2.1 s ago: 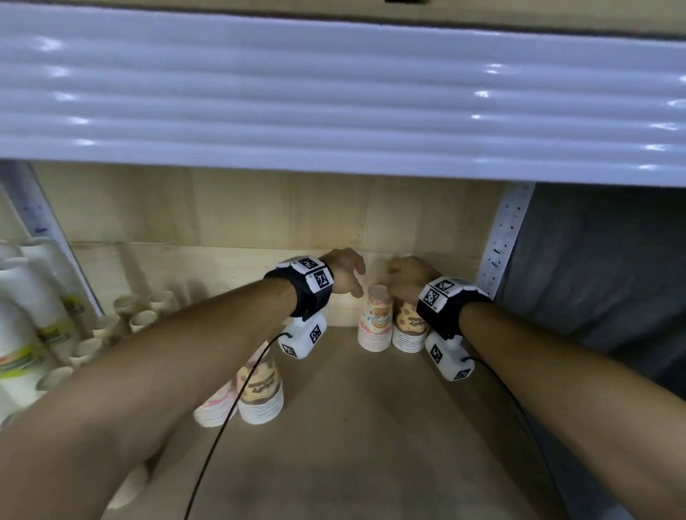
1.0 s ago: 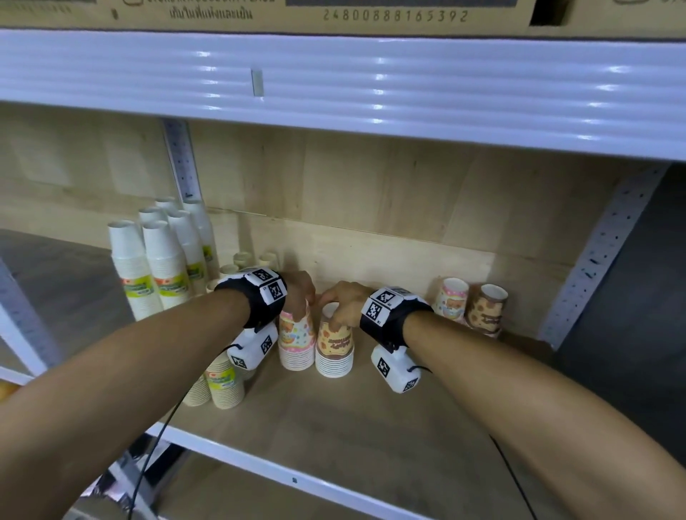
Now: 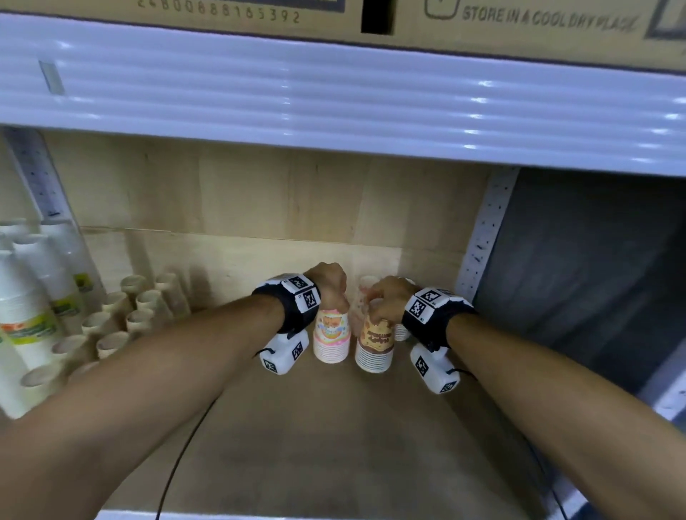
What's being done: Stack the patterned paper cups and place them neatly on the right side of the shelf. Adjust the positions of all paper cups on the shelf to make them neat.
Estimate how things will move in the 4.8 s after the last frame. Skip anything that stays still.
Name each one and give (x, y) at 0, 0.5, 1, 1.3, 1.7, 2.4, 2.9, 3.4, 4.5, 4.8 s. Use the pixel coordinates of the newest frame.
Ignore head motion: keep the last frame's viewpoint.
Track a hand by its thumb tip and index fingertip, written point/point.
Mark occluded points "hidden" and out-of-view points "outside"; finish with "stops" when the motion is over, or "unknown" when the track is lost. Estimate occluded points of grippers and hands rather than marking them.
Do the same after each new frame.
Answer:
pink patterned paper cup stack: (332, 335) (369, 335) (372, 337) (373, 338) (345, 331) stops
brown patterned paper cup stack: (375, 341) (409, 339) (407, 337) (407, 337) (397, 326) stops
tan paper cup stack: hidden hidden hidden hidden hidden (42, 439) (29, 451) (25, 459) (230, 297) (238, 290)
tan paper cup stack: (107, 432) (107, 432) (107, 432) (107, 432) (107, 432) (107, 432) (79, 445) (85, 446) (262, 300) (261, 290)
left hand: (345, 307)/(338, 292) (382, 312)/(372, 298) (390, 316)/(377, 301) (392, 311)/(379, 295) (354, 293)/(344, 276) (77, 327)/(68, 316) (53, 387)/(45, 377) (53, 382)/(55, 371) (245, 271)/(249, 266) (254, 266)/(259, 259)
right hand: (372, 322)/(367, 310) (409, 316)/(400, 302) (403, 314)/(398, 305) (401, 313)/(398, 306) (361, 297)/(361, 276) (115, 336)/(118, 324) (54, 393)/(77, 382) (82, 393)/(89, 380) (279, 279)/(287, 277) (281, 271)/(287, 268)

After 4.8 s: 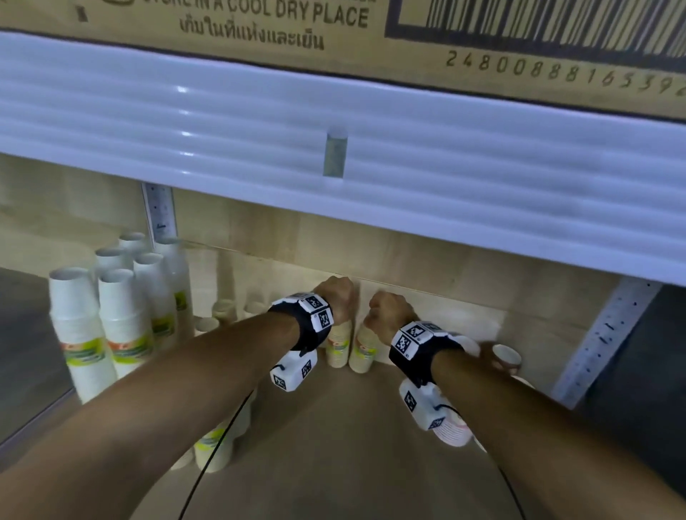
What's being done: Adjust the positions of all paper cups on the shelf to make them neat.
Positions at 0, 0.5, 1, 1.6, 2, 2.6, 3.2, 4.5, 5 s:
tan paper cup stack: (338, 343) (336, 340) (316, 354) stops
tan paper cup stack: (182, 459) (182, 459) (182, 459) (182, 459) (138, 459) (147, 470) (278, 410) (332, 355) (328, 362)
tan paper cup stack: (213, 446) (213, 446) (213, 446) (213, 446) (192, 449) (210, 454) (330, 403) (386, 350) (384, 356)
left hand: (343, 308)/(346, 300) (347, 303)/(347, 304) (307, 308)/(309, 290) (183, 355)/(184, 342) (169, 392)/(185, 373) (187, 390)/(202, 375) (297, 352)/(311, 345) (347, 324)/(353, 318) (343, 321)/(345, 307)
right hand: (370, 318)/(375, 314) (367, 305)/(369, 305) (334, 309)/(338, 296) (202, 363)/(212, 356) (189, 402)/(190, 380) (208, 401)/(219, 386) (331, 361)/(339, 348) (392, 312)/(394, 308) (388, 312)/(388, 306)

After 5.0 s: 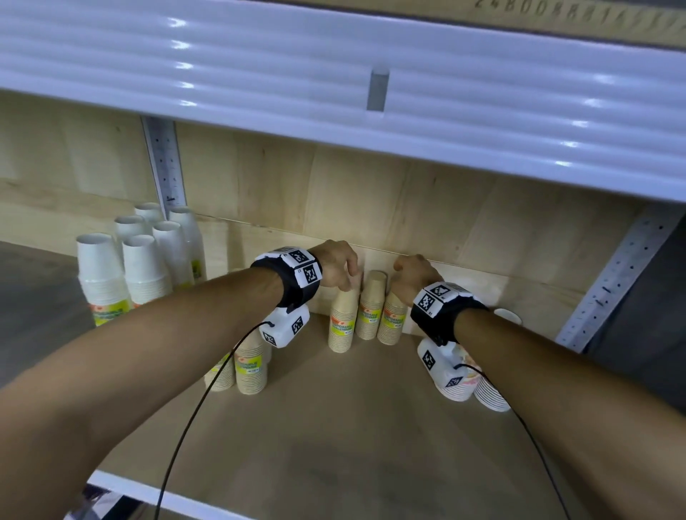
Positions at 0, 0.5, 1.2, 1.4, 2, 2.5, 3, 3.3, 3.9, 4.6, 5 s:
tan paper cup stack: (343, 318) (330, 332) stops
tan paper cup stack: (219, 373) (219, 373) (204, 365) (204, 364) (227, 362) (316, 345) (366, 326) (369, 322) (368, 328) hidden hidden
tan paper cup stack: (251, 363) (251, 363) (242, 366) (242, 365) (264, 364) (347, 356) (393, 342) (395, 335) (396, 335) (397, 318) (397, 309)
left hand: (352, 286)/(354, 274) (281, 274)/(283, 258) (218, 320)/(230, 309) (215, 320)/(228, 307) (233, 324)/(248, 312) (324, 305)/(334, 296) (373, 298)/(380, 292) (375, 292)/(380, 289) (380, 291)/(382, 287) (288, 257)/(288, 242) (244, 287)/(236, 278)
right hand: (395, 278)/(395, 273) (311, 290)/(314, 278) (231, 321)/(243, 323) (235, 322)/(245, 324) (263, 326)/(267, 313) (346, 320)/(352, 309) (395, 309)/(395, 303) (399, 302)/(397, 299) (398, 301)/(397, 300) (310, 266)/(312, 255) (253, 290)/(262, 283)

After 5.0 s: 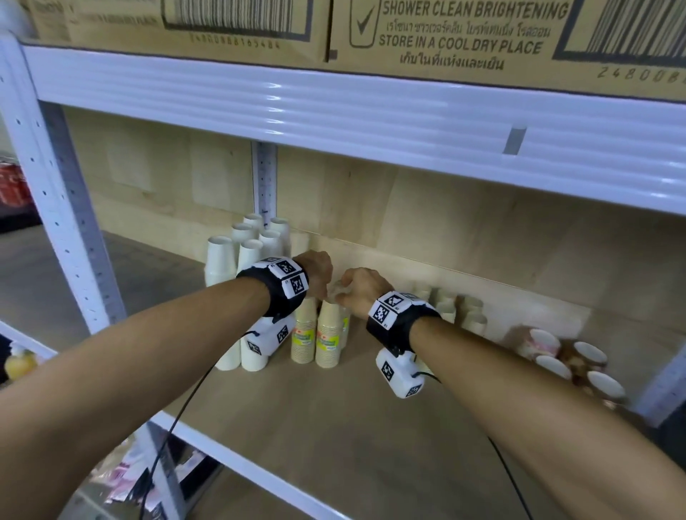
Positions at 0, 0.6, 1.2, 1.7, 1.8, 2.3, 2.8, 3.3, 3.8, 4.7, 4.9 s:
tan paper cup stack: (303, 331) (298, 333) (314, 339) (375, 350) (386, 352) (409, 354) (407, 354) (401, 362) stops
tan paper cup stack: (328, 335) (323, 337) (340, 349) (406, 363) (417, 366) (436, 366) (433, 364) (433, 360) hidden hidden hidden
tan paper cup stack: hidden hidden hidden hidden hidden (316, 292) (316, 292) (316, 292) (316, 292) (313, 320) (314, 320)
tan paper cup stack: hidden hidden hidden hidden hidden (344, 297) (344, 297) (344, 297) (344, 297) (330, 313) (332, 316)
left hand: (327, 291)/(319, 283) (316, 291)/(316, 290) (334, 296)/(336, 288) (389, 310)/(390, 303) (398, 314)/(401, 306) (424, 316)/(425, 312) (424, 314)/(425, 312) (405, 287)/(405, 273) (344, 271)/(346, 252) (320, 285)/(321, 283) (323, 288)/(323, 283)
right hand: (335, 295)/(342, 290) (323, 297)/(326, 302) (345, 308)/(346, 304) (410, 321)/(416, 312) (421, 324)/(425, 315) (443, 330)/(442, 333) (434, 322)/(432, 327) (430, 300)/(431, 294) (363, 292)/(367, 280) (342, 292)/(339, 289) (343, 300)/(340, 294)

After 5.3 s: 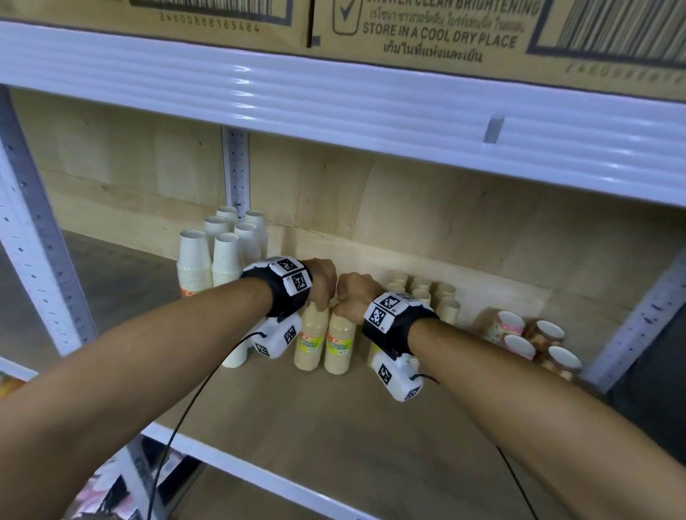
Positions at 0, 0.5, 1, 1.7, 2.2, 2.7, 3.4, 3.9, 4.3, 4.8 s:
tan paper cup stack: (311, 337) (375, 361) (409, 364) (410, 364) (409, 373) stops
tan paper cup stack: (339, 342) (412, 371) (448, 367) (440, 358) (438, 370) stops
tall white paper cup stack: (194, 270) (194, 270) (194, 270) (194, 270) (194, 270) (194, 270) (186, 312) (210, 310) (276, 291) (313, 269)
tall white paper cup stack: (226, 263) (226, 263) (226, 263) (226, 263) (226, 263) (226, 263) (215, 314) (241, 310) (305, 292) (338, 270)
left hand: (324, 301)/(329, 288) (390, 329)/(389, 318) (425, 343)/(424, 329) (430, 338)/(430, 326) (364, 255)/(362, 239) (229, 216)/(221, 212) (201, 254)/(202, 236) (230, 245)/(235, 232) (292, 237)/(296, 221) (327, 225)/(332, 210)
right hand: (338, 304)/(338, 296) (404, 326)/(412, 324) (449, 330)/(454, 329) (446, 316)/(448, 311) (375, 262)/(377, 249) (244, 242)/(247, 226) (213, 253)/(225, 234) (248, 249)/(256, 232) (310, 240)/(321, 228) (347, 232)/(359, 222)

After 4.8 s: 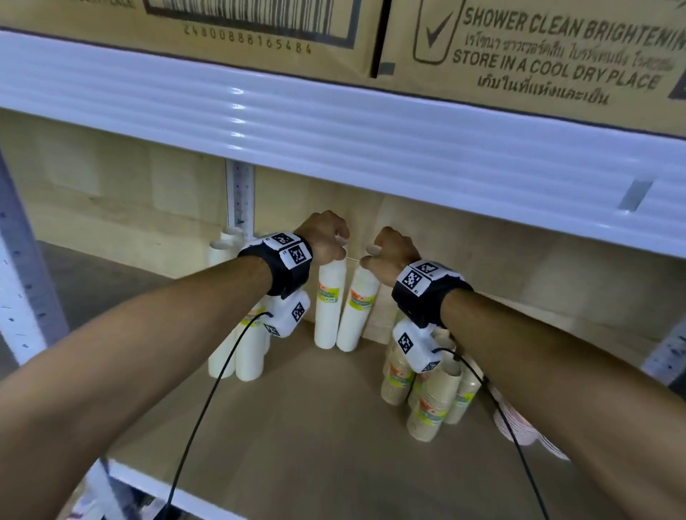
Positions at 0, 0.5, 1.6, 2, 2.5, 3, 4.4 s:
tall white paper cup stack: (329, 299) (331, 288) (333, 251) (333, 251) (333, 251) (333, 251) hidden
tall white paper cup stack: (359, 303) (355, 291) (357, 257) (357, 257) (357, 257) (357, 257) hidden
tall white paper cup stack: (223, 348) (223, 348) (223, 348) (223, 348) (196, 328) (220, 330) (320, 300)
tall white paper cup stack: (252, 345) (252, 345) (252, 345) (252, 345) (232, 328) (260, 326) (347, 307)
left hand: (342, 251)/(347, 233) (342, 247)/(348, 233) (288, 200)/(285, 191) (246, 238)/(237, 231) (228, 268)/(227, 247) (251, 263)/(255, 246) (337, 258)/(343, 238)
right hand: (364, 258)/(376, 246) (358, 248)/(364, 239) (290, 220)/(302, 209) (238, 246)/(263, 241) (236, 270)/(252, 261) (265, 261)/(289, 261) (350, 260)/(368, 246)

